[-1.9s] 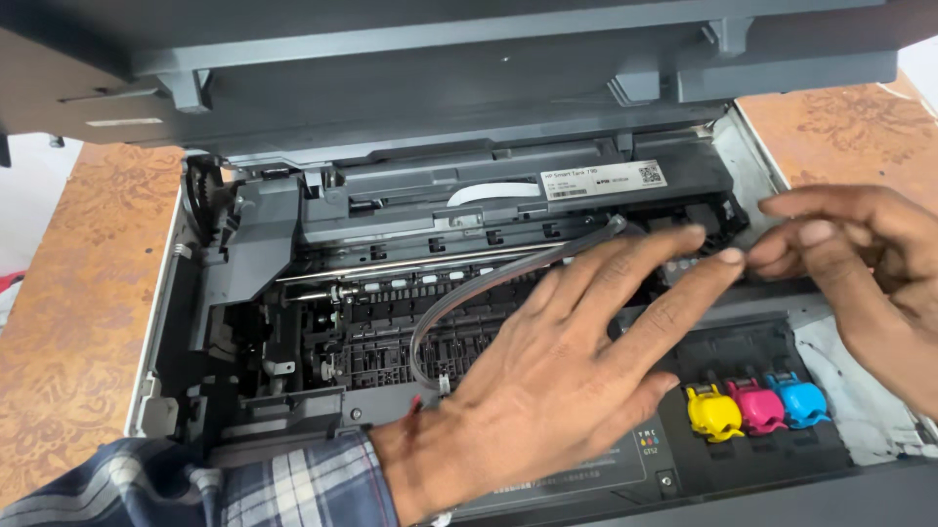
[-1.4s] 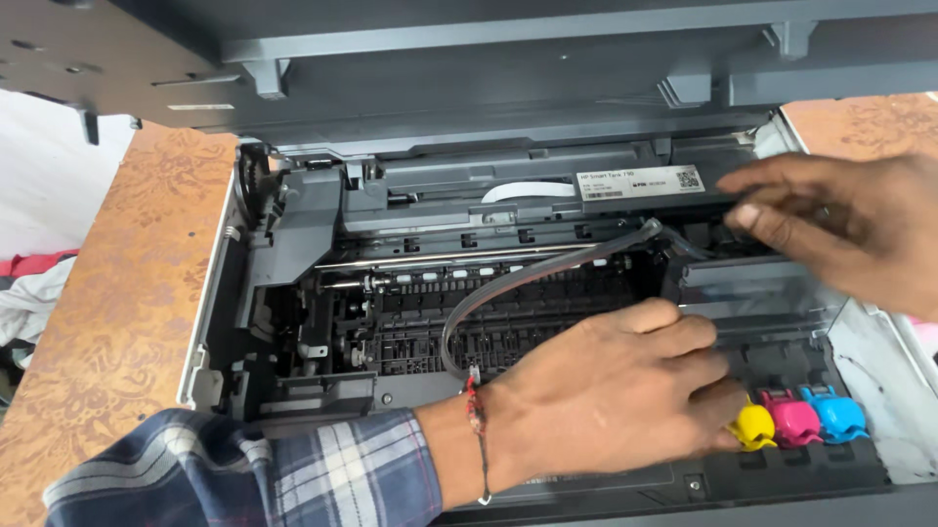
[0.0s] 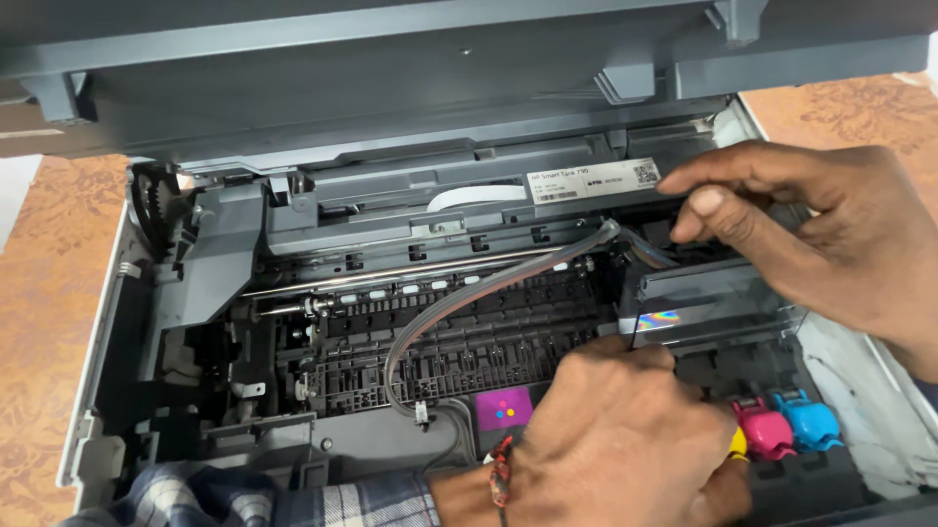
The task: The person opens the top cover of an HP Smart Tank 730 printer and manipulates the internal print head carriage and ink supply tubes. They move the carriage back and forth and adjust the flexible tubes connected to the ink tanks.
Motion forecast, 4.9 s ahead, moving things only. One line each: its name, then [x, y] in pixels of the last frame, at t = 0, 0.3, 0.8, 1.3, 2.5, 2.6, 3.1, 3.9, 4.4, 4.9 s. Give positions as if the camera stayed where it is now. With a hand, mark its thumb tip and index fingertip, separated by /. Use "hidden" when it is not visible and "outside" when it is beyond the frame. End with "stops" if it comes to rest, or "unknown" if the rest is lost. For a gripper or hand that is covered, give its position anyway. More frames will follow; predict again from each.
yellow ink tank cap: [737, 441] [738, 446] hidden hidden hidden hidden hidden [714, 399] [716, 401] [708, 401]
magenta ink tank cap: [765, 432] [765, 432] [765, 432] [765, 432] [806, 430] [803, 420] [755, 389] stops
left hand: [698, 483]/[671, 449] [712, 475]/[690, 420] [719, 458]/[699, 451] [767, 411]/[787, 391] [815, 474]/[730, 448] [822, 458]/[732, 433] [692, 421]/[696, 397] [684, 440]/[758, 394] [711, 521]/[723, 367] [706, 517]/[741, 351]
right hand: [699, 202]/[674, 184] [697, 195]/[674, 178] [700, 197]/[673, 184] [711, 186]/[687, 172] [704, 208]/[678, 184] [705, 207]/[677, 184] [708, 193]/[682, 171] stops

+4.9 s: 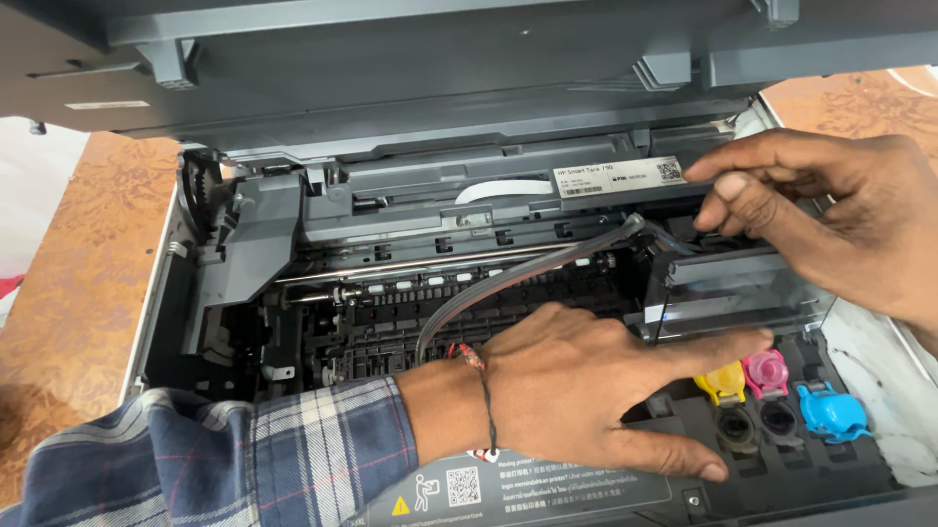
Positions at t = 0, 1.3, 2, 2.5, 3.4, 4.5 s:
yellow ink tank cap: [721, 381] [722, 377] [736, 386] [715, 376] [745, 412] [746, 396]
left hand: [719, 487]/[754, 335] [711, 481]/[711, 348] [728, 488]/[774, 360] [710, 486]/[704, 347] [709, 495]/[774, 411] [717, 472]/[782, 377]

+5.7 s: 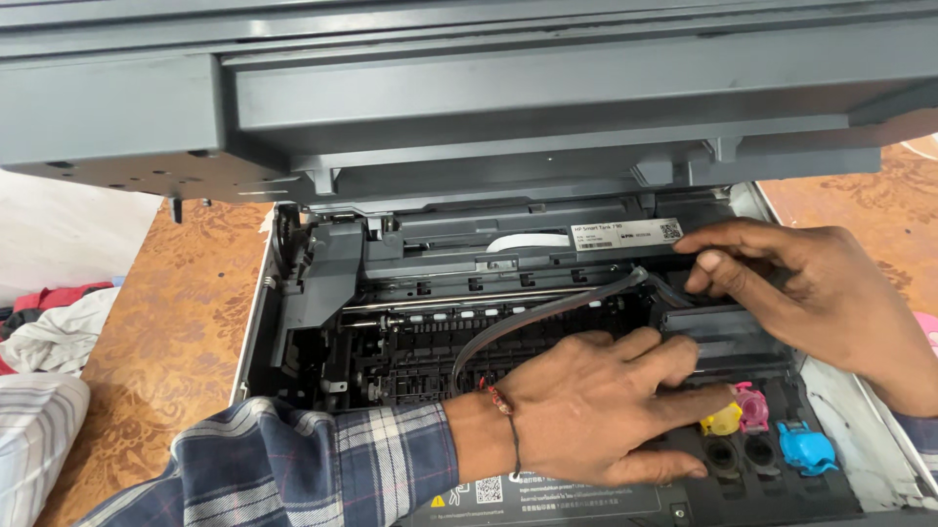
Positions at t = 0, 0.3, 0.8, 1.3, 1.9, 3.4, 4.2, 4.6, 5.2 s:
yellow ink tank cap: [721, 417] [698, 405] [698, 405] [698, 405] [698, 405] [698, 405] [698, 405] [706, 423] [721, 416]
left hand: [690, 475]/[717, 404] [699, 476]/[750, 395] [716, 489]/[791, 425] [719, 491]/[764, 392] [718, 492]/[768, 417] [689, 440]/[734, 373] [642, 434]/[726, 373] [649, 426]/[733, 412] [663, 433]/[738, 403]

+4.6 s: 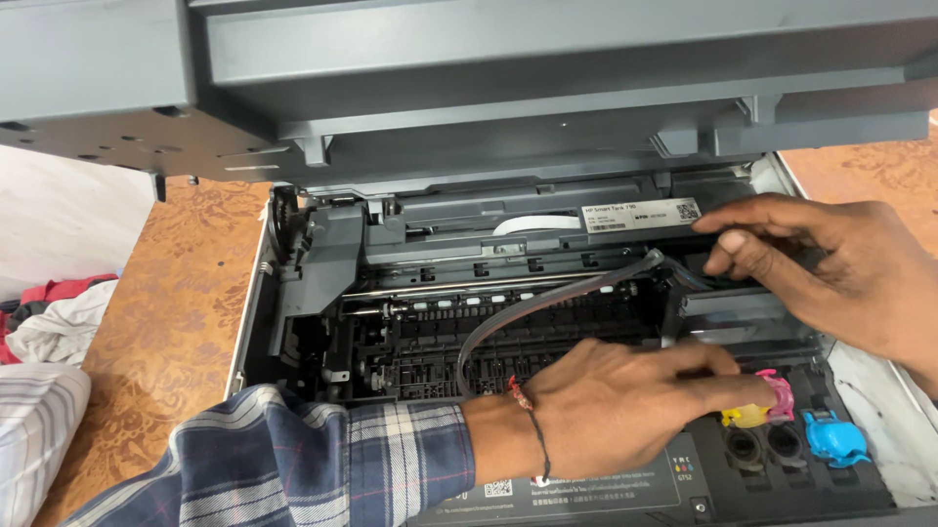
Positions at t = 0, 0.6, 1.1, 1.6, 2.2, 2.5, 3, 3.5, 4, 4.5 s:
yellow ink tank cap: [744, 413] [762, 404] [745, 392] stops
left hand: [670, 413]/[761, 399] [685, 421]/[766, 390] [688, 415]/[770, 360] [659, 422]/[813, 384] [701, 415]/[780, 351] [703, 410]/[807, 381] [721, 428]/[826, 429] [724, 437]/[787, 377] [725, 416]/[816, 411] [722, 425]/[803, 411]

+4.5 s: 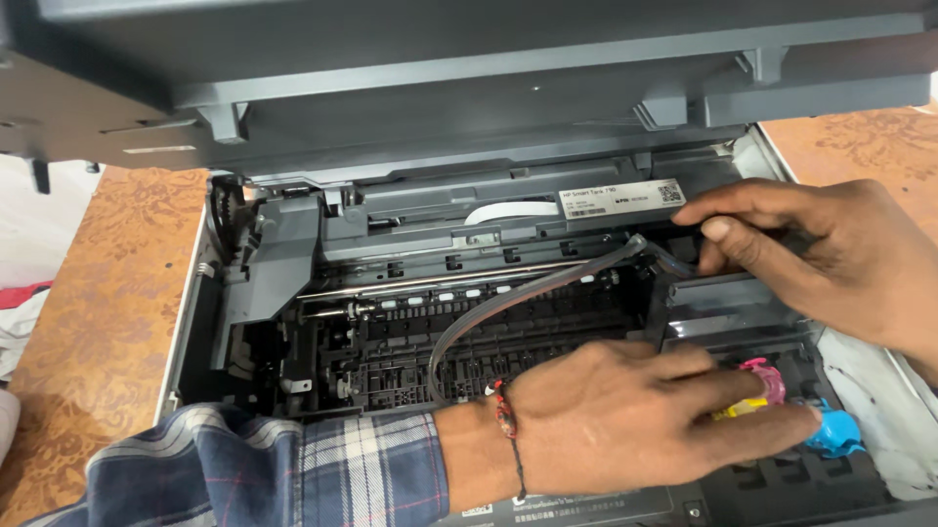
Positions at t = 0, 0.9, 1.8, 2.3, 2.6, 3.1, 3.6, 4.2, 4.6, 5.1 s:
left hand: [709, 424]/[795, 408] [718, 443]/[784, 427] [734, 475]/[772, 372] [724, 488]/[803, 393] [697, 435]/[802, 383] [704, 412]/[798, 385] [698, 425]/[786, 424] [705, 436]/[770, 387] [723, 505]/[787, 396] [721, 519]/[780, 380]

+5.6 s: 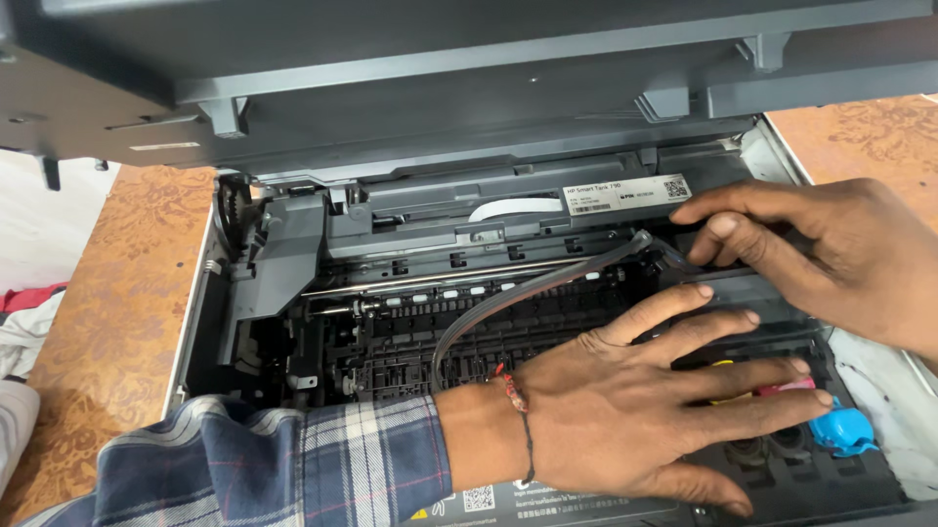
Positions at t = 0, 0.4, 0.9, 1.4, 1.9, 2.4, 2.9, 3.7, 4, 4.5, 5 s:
left hand: [728, 516]/[814, 404] [742, 474]/[796, 378] [727, 434]/[818, 411] [729, 432]/[834, 421] [746, 417]/[854, 426] [731, 456]/[786, 379] [715, 422]/[792, 403] [733, 444]/[790, 384] [726, 448]/[793, 377] [717, 432]/[836, 408] [729, 441]/[781, 367]

